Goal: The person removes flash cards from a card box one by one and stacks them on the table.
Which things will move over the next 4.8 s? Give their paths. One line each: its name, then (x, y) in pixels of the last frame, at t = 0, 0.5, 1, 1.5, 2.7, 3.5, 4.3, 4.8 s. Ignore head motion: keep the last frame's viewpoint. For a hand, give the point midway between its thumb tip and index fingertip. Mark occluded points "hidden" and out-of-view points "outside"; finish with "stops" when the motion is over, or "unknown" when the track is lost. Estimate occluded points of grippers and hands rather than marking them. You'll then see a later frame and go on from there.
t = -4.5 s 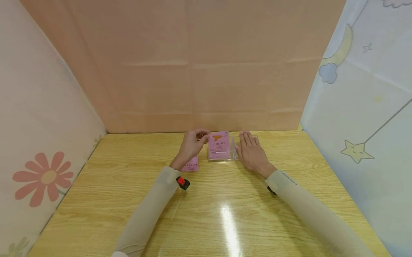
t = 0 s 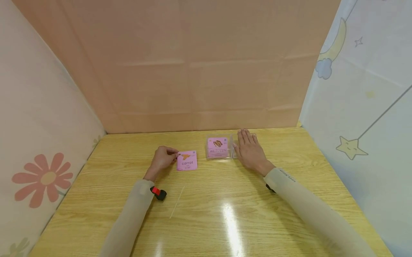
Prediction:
left hand: (179, 155) (179, 155) (179, 155) (178, 154) (186, 144) (193, 142) (200, 140) (204, 138)

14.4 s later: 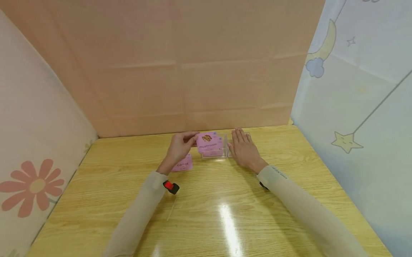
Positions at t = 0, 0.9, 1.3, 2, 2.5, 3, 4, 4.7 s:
pink mushroom flash card: (208, 142) (200, 146) (195, 150) (188, 153) (185, 156) (183, 159) stops
left hand: (201, 136) (192, 140) (187, 144) (179, 147) (176, 150) (174, 153) (174, 155) (172, 156)

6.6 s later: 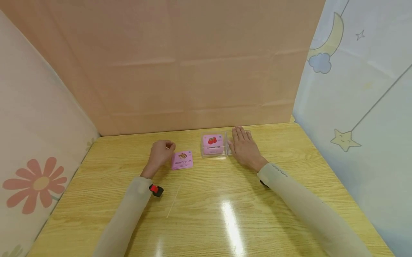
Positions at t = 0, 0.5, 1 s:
left hand: (176, 146) (182, 142) (189, 142)

